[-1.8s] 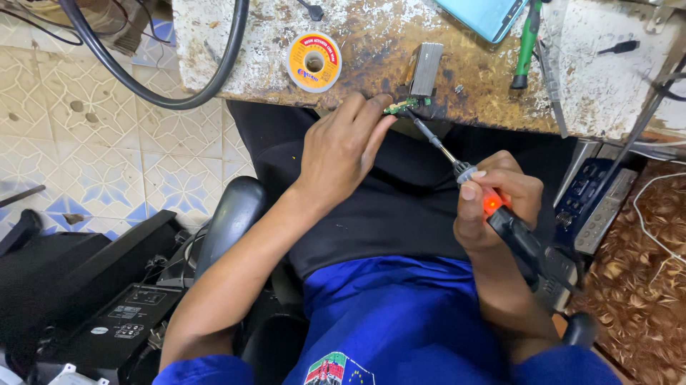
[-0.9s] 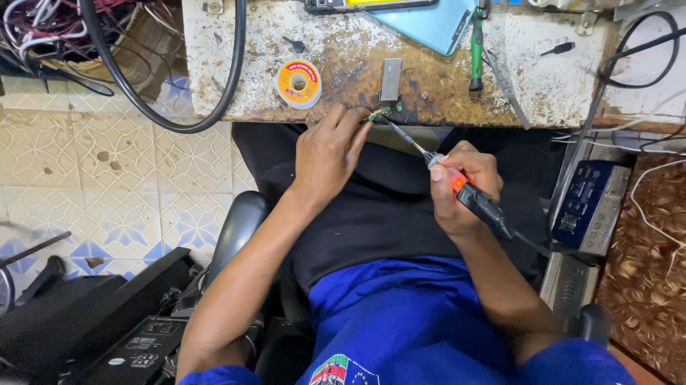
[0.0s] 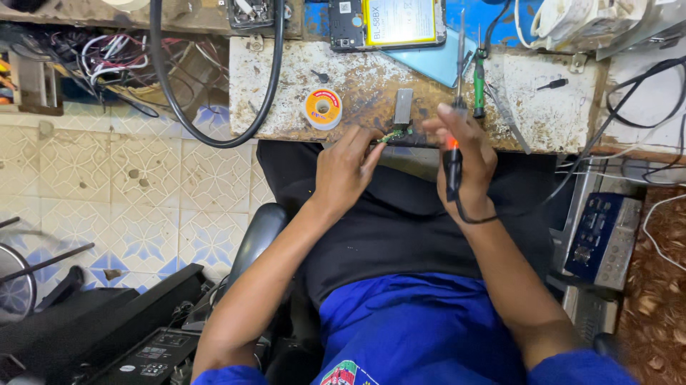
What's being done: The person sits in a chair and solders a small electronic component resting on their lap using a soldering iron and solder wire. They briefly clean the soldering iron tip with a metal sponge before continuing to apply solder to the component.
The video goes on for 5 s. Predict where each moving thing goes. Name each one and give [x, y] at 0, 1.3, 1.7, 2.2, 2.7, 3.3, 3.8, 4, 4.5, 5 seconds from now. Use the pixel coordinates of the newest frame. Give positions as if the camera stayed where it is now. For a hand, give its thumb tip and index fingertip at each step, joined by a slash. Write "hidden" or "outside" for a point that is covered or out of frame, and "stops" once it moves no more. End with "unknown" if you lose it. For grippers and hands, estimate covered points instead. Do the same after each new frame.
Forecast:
soldering iron with red light: [456, 120] [381, 55] [408, 92] [444, 171] [445, 177] [442, 187] [450, 184] [453, 183] [459, 180] [485, 184]
small green circuit board: [391, 136] [384, 137] [382, 143] [372, 138] [373, 141] [376, 136] [366, 134] [369, 135] [372, 140] [375, 140]
left hand: [385, 151]/[384, 144] [381, 154]/[371, 145] [382, 158]/[374, 155] [367, 149]/[364, 147] [369, 149]/[366, 156] [372, 148]/[371, 155] [363, 147]/[363, 161] [362, 144]/[364, 159] [366, 143]/[365, 158] [365, 145]/[366, 166]
right hand: [434, 138]/[441, 113] [362, 105]/[364, 53] [383, 130]/[397, 90] [430, 193]/[444, 166] [437, 196]/[457, 172] [436, 206]/[453, 177] unknown

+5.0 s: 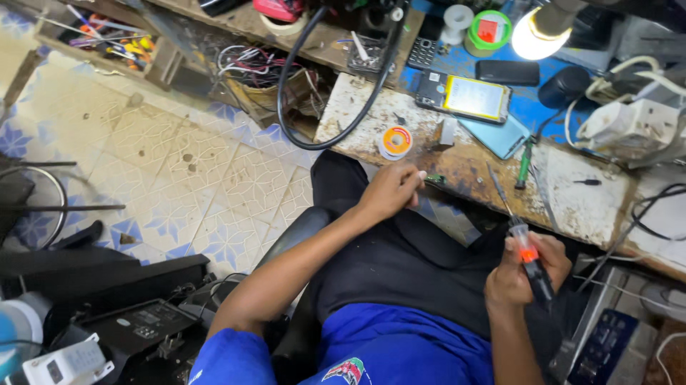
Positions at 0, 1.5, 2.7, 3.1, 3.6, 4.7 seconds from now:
soldering iron with red light: [522, 238] [485, 231] [519, 245] [612, 268] [501, 234] [490, 226]
small green circuit board: [434, 179] [440, 177] [456, 176] [448, 163] [447, 170] [446, 173]
left hand: [425, 179]/[419, 198] [430, 177]/[428, 193] [441, 178]/[442, 196] [437, 169]/[433, 187] [431, 173]/[433, 187] [434, 177]/[433, 192]
right hand: [514, 250]/[537, 247] [482, 240]/[491, 234] [516, 256]/[530, 249] [616, 282]/[627, 277] [496, 244]/[509, 236] [485, 234]/[492, 226]

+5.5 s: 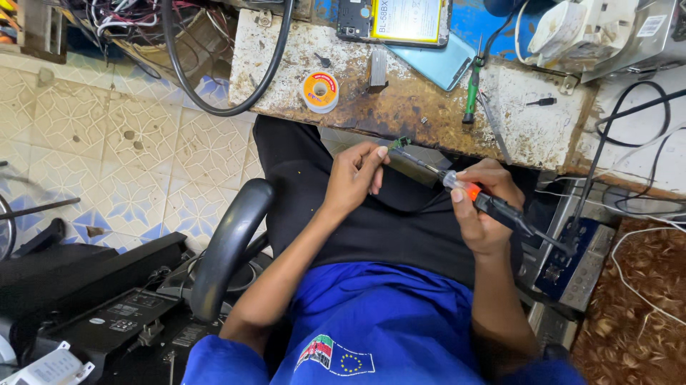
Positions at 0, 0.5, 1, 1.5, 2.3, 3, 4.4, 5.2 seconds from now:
soldering iron with red light: [458, 183] [541, 222] [510, 207] [456, 186] [454, 185] [455, 185] [455, 182] [516, 224]
small green circuit board: [399, 143] [408, 131] [400, 119] [400, 125] [400, 126] [401, 126] [400, 126] [390, 124]
left hand: [384, 155]/[391, 169] [389, 147]/[400, 160] [386, 131]/[390, 150] [385, 133]/[391, 147] [387, 135]/[392, 149] [388, 134]/[392, 149] [387, 134]/[394, 148] [376, 132]/[381, 149]
right hand: [457, 195]/[463, 184] [539, 245]/[559, 225] [513, 225]/[528, 213] [452, 199]/[462, 189] [450, 198]/[459, 188] [451, 197]/[459, 187] [451, 195]/[459, 186] [521, 239]/[537, 231]

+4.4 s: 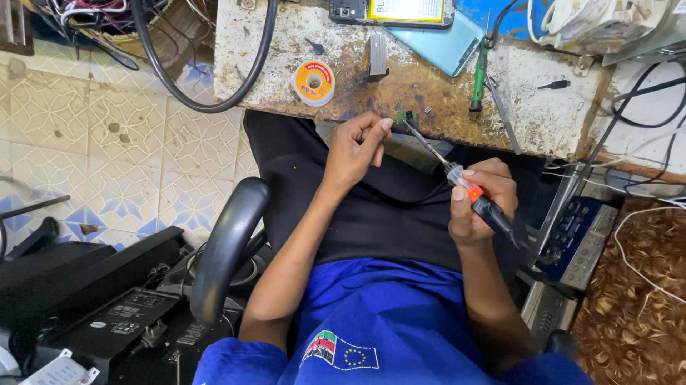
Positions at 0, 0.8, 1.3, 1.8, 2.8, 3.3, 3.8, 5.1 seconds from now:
soldering iron with red light: [463, 180] [532, 228] [459, 186] [452, 182] [449, 182] [458, 190] [533, 237] [449, 185]
small green circuit board: [402, 118] [392, 117] [392, 119] [391, 119] [391, 119] [396, 123] [393, 121] [389, 122]
left hand: [389, 127]/[395, 143] [376, 127]/[381, 143] [376, 128]/[383, 143] [376, 127]/[383, 143] [376, 128]/[381, 145] [383, 133]/[387, 152] [377, 125]/[380, 145] [374, 129]/[380, 144]
right hand: [460, 194]/[468, 184] [538, 245]/[554, 234] [454, 201]/[465, 189] [448, 196]/[455, 185] [444, 195]/[452, 184] [454, 207]/[463, 193] [532, 254]/[554, 243] [446, 199]/[456, 187]

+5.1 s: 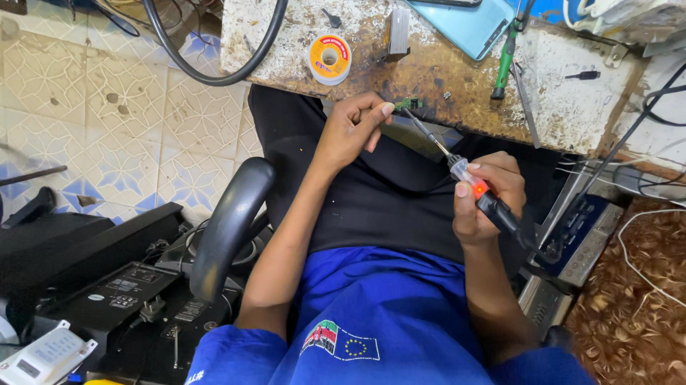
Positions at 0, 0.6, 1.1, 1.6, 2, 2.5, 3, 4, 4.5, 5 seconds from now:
soldering iron with red light: [466, 175] [460, 173] [461, 172] [460, 170] [462, 172] [484, 190] [496, 203] [536, 224] [551, 219] [589, 198]
small green circuit board: [405, 105] [405, 105] [405, 105] [404, 104] [406, 110] [417, 116] [423, 116] [407, 101] [391, 96] [380, 94]
left hand: [389, 111]/[394, 127] [389, 111]/[393, 127] [389, 111]/[393, 128] [389, 112]/[392, 128] [392, 115]/[393, 134] [400, 126]/[399, 145] [407, 128]/[402, 149] [391, 111]/[390, 128] [376, 109]/[379, 129] [366, 107]/[368, 126]
right hand: [462, 190]/[473, 178] [457, 188]/[467, 176] [457, 186]/[466, 174] [455, 186]/[464, 172] [457, 188]/[466, 175] [479, 207]/[489, 190] [490, 223]/[501, 204] [539, 245]/[561, 232] [553, 240]/[573, 222] [579, 223]/[616, 203]

